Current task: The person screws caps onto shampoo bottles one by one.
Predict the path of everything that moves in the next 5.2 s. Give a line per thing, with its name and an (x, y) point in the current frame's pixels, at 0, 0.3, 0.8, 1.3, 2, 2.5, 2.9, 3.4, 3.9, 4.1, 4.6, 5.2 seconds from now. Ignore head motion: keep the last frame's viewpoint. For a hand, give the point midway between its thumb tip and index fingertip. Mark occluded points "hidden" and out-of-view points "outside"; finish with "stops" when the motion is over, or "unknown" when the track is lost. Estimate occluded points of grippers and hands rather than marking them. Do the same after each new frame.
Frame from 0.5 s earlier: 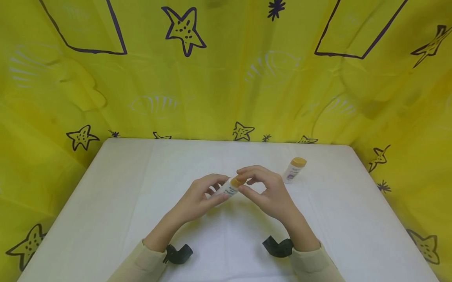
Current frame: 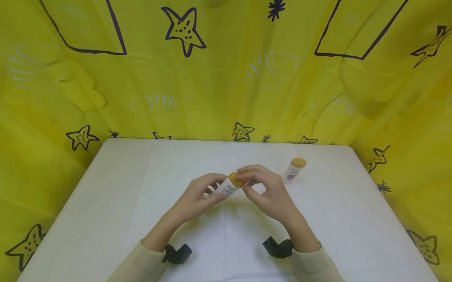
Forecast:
small white shampoo bottle with gold cap: (227, 187) (228, 187) (228, 189) (227, 189) (229, 191) (223, 205) (221, 204) (224, 201) (224, 196) stops
left hand: (232, 188) (232, 188) (233, 190) (233, 189) (234, 192) (230, 200) (229, 202) (231, 201) (231, 199) (230, 197) stops
right hand: (244, 184) (244, 184) (241, 185) (240, 184) (240, 184) (238, 198) (238, 200) (240, 201) (238, 197) (237, 195) (235, 192) (236, 191)

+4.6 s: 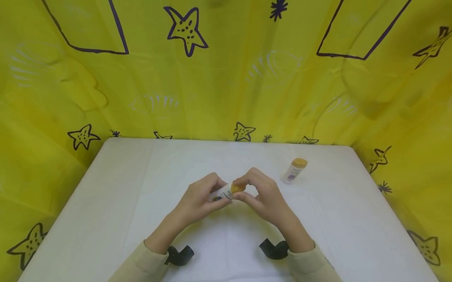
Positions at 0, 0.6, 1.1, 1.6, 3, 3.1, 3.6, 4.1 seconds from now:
small white shampoo bottle with gold cap: (225, 193) (225, 192) (225, 190) (225, 191) (226, 184) (226, 184) (220, 174) (218, 169)
left hand: (230, 196) (230, 194) (230, 193) (228, 192) (228, 184) (227, 184) (222, 174) (219, 166)
right hand: (237, 192) (238, 191) (238, 190) (238, 192) (233, 186) (233, 186) (228, 177) (225, 169)

